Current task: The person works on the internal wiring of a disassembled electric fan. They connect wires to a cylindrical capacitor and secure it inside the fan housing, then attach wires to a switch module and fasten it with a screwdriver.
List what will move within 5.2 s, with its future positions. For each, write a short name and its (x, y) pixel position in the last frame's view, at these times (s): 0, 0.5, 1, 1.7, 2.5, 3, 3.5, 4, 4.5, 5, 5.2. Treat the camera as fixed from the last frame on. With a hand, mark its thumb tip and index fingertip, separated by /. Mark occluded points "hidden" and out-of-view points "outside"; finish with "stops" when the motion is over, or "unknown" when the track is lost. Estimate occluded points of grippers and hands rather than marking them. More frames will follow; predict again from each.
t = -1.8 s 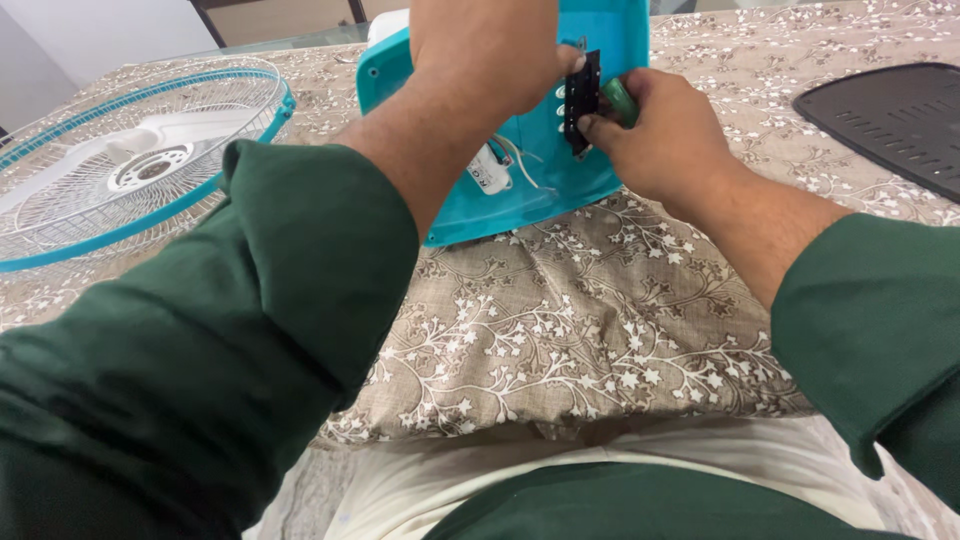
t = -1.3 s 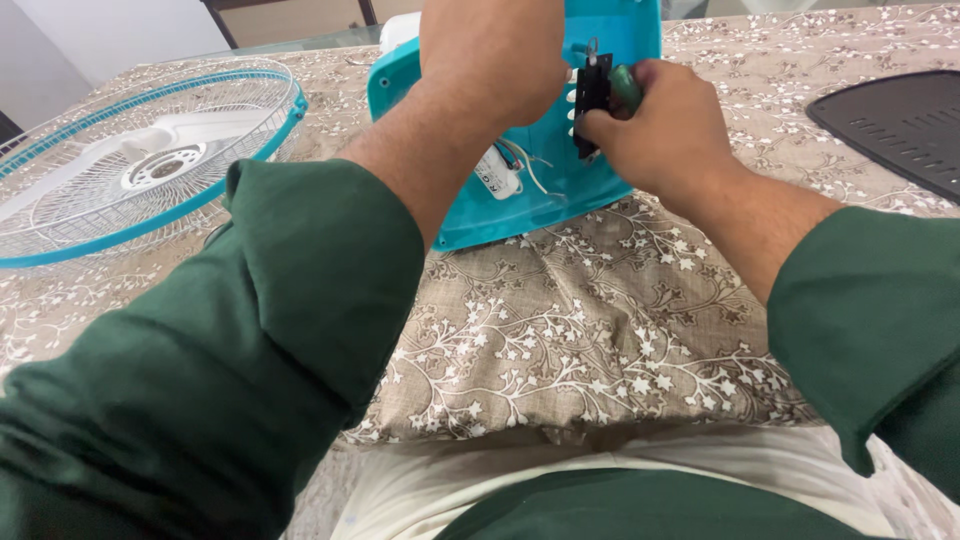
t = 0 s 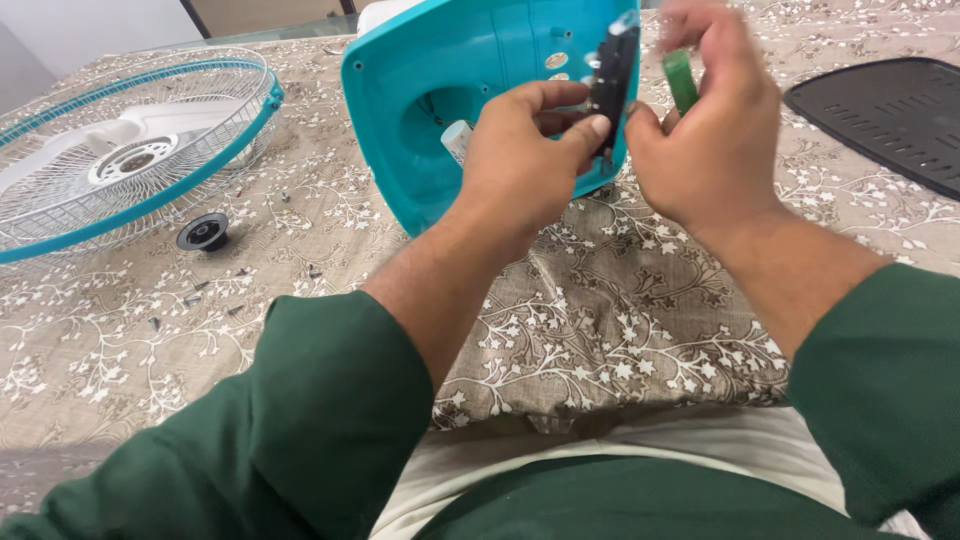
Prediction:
black switch module: (612, 87) (586, 83) (563, 95) (560, 85) (555, 86) (552, 86) (551, 87) (553, 85) (551, 85) (559, 85) (560, 85)
green screwdriver: (681, 83) (646, 68) (619, 68) (612, 63) (628, 77) (600, 112) (585, 134) (584, 138) stops
left hand: (604, 121)/(585, 94) (560, 107)/(554, 62) (499, 25)/(467, 1) (505, 45)/(463, 18) (545, 35)/outside (544, 33)/outside (543, 31)/outside (541, 57)/outside (520, 92)/outside (526, 88)/outside (526, 89)/outside
right hand: (629, 101)/(652, 58) (579, 97)/(588, 75) (561, 108)/(575, 88) (553, 104)/(585, 89) (576, 110)/(592, 98) (559, 153)/(582, 124) (562, 147)/(576, 132) (563, 147)/(579, 132) (557, 149)/(582, 147) (563, 146)/(578, 163) (563, 144)/(578, 159)

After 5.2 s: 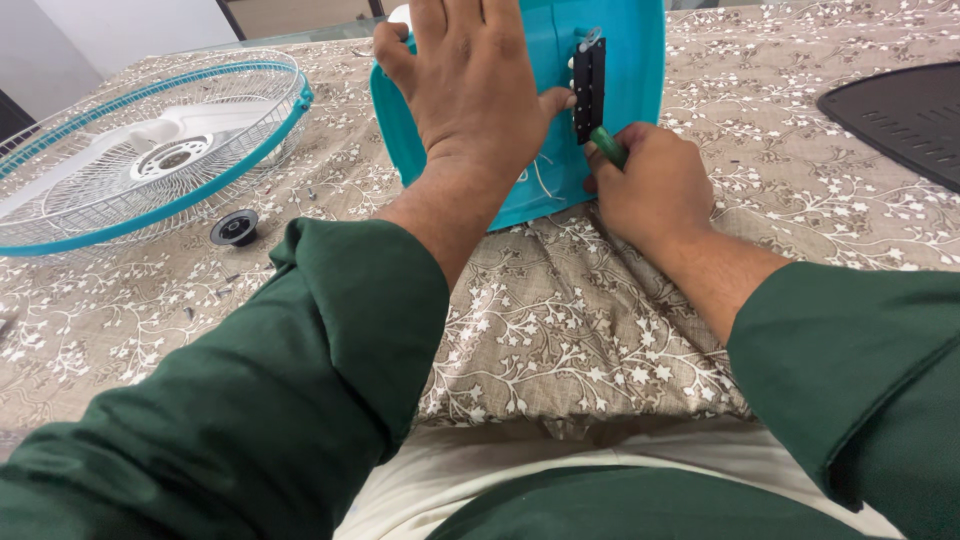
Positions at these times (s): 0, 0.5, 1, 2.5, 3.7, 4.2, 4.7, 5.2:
green screwdriver: (609, 147) (608, 149) (614, 99) (620, 142) stops
left hand: (555, 94)/outside (558, 94)/outside (560, 87)/outside (562, 87)/outside (563, 84)/outside (562, 80)/outside (574, 80)/outside (576, 92)/(565, 42)
right hand: (590, 148)/(604, 164) (585, 153)/(613, 151) (561, 126)/(624, 27) (594, 160)/(622, 140) (589, 158)/(617, 139) (587, 160)/(617, 139) (591, 151)/(618, 127) (608, 158)/(617, 142)

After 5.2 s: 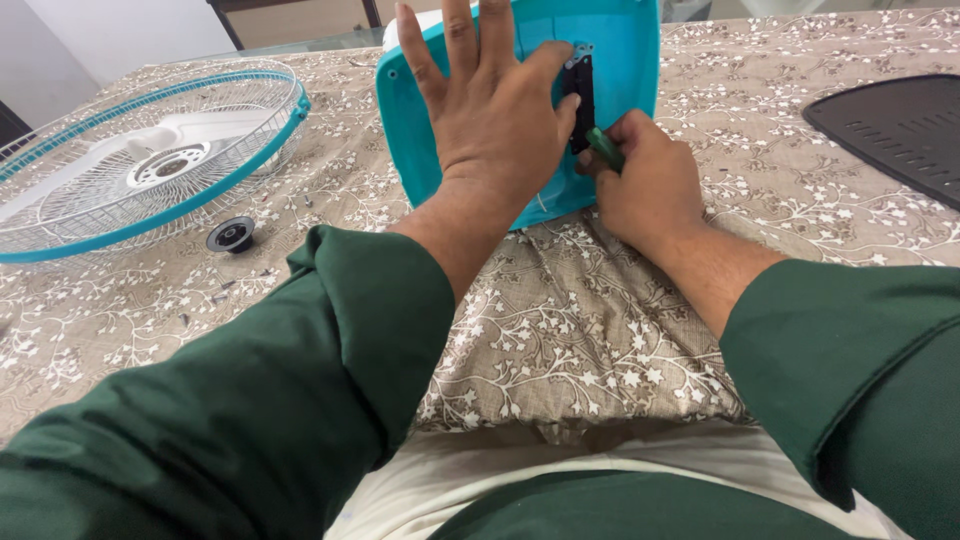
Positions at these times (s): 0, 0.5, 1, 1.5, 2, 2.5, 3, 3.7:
green screwdriver: (606, 150) (603, 150) (604, 149) (597, 156) (604, 147) (600, 155) (512, 203) (361, 284)
left hand: (568, 98)/(556, 49) (580, 96)/(567, 49) (577, 98)/(555, 53) (575, 99)/(554, 53) (576, 98)/(559, 52) (580, 96)/(557, 48) (542, 120)/(528, 85) (331, 276)/(334, 277)
right hand: (598, 163)/(607, 147) (590, 163)/(605, 145) (581, 164)/(610, 137) (575, 183)/(611, 138) (584, 162)/(609, 142) (574, 170)/(620, 129) (718, 53)/(692, 87) (451, 323)/(445, 273)

